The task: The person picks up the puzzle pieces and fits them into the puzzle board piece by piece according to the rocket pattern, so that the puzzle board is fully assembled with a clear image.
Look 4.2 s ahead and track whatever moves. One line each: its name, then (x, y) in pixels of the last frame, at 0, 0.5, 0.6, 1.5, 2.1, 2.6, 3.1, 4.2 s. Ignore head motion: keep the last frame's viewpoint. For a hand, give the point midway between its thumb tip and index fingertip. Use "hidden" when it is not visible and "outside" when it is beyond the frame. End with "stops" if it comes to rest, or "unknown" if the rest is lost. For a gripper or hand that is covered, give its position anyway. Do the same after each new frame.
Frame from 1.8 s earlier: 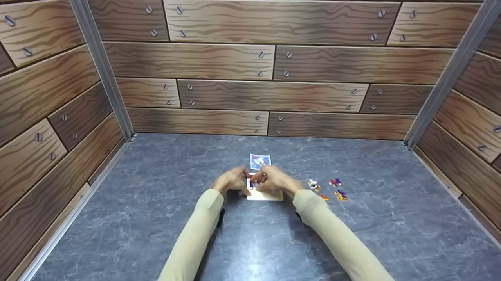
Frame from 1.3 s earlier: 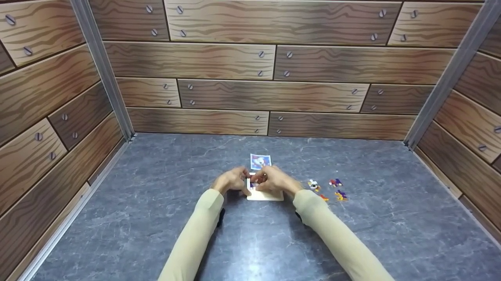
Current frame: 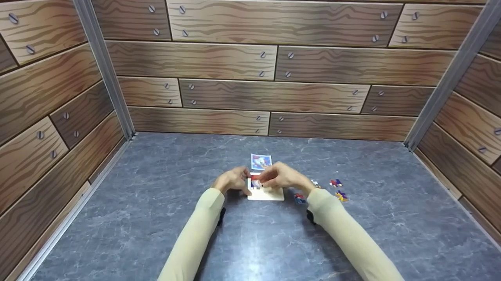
white puzzle piece with cartoon face: (315, 183) (315, 183) (315, 183) (313, 185) (312, 181) (308, 183) (296, 183) (270, 184)
right hand: (269, 186) (291, 183) (297, 184) (317, 190) (317, 188) (311, 185) (299, 184) (277, 187)

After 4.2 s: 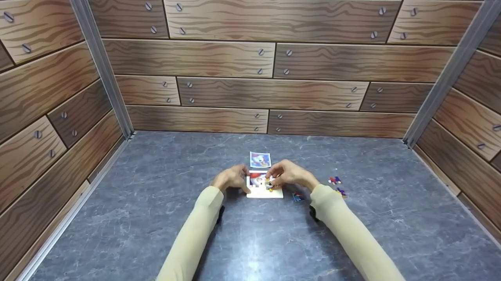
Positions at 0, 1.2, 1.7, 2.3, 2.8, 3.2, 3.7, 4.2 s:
right hand: (276, 185) (270, 188) (270, 188) (277, 180) (293, 179) (302, 180) (318, 178) (330, 179)

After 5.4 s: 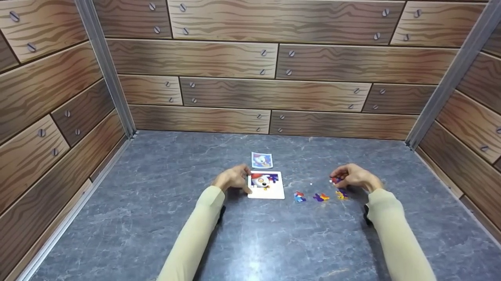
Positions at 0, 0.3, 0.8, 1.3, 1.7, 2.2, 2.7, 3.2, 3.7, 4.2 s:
red and purple puzzle piece: (337, 180) (337, 180) (334, 178) (316, 180) (305, 180) (295, 179) (281, 181) (275, 183) stops
right hand: (338, 185) (338, 185) (335, 182) (321, 182) (310, 181) (302, 181) (288, 182) (282, 185) stops

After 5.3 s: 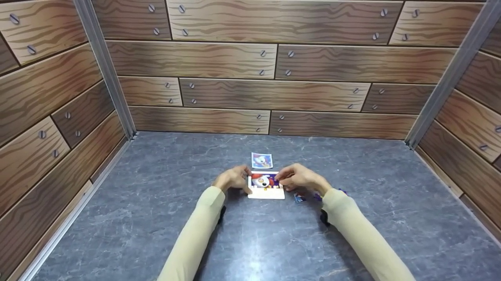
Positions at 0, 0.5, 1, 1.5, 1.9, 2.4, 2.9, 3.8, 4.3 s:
light blue and red puzzle piece: (299, 197) (299, 197) (299, 197) (299, 196) (299, 196) (298, 196) (293, 190) (278, 191) (271, 191)
right hand: (285, 185) (294, 190) (301, 196) (302, 199) (302, 200) (303, 201) (299, 195) (283, 192) (277, 191)

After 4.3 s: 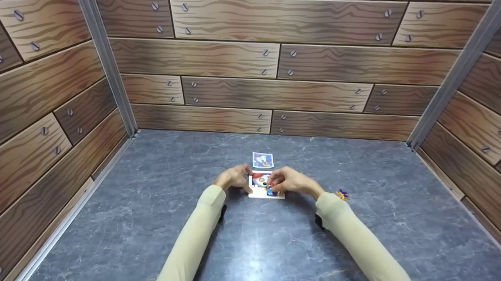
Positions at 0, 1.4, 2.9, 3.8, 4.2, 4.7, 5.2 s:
light blue and red puzzle piece: (272, 190) (257, 187) (256, 191) stops
right hand: (277, 191) (264, 191) (272, 190) (297, 192) (310, 195) (321, 195) (323, 199)

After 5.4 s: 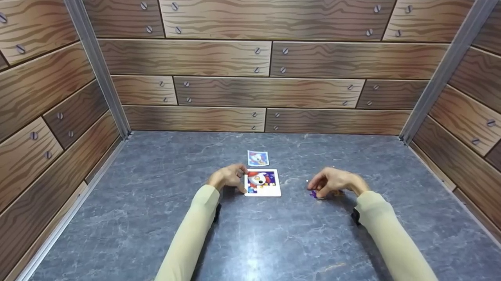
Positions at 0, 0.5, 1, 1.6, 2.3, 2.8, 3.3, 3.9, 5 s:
purple and orange puzzle piece: (316, 194) (315, 194) (315, 193) (304, 195) (290, 195) (278, 193) (270, 189) (265, 189) (262, 189)
right hand: (319, 196) (320, 198) (320, 197) (308, 196) (293, 194) (281, 193) (274, 189) (270, 189) (267, 191)

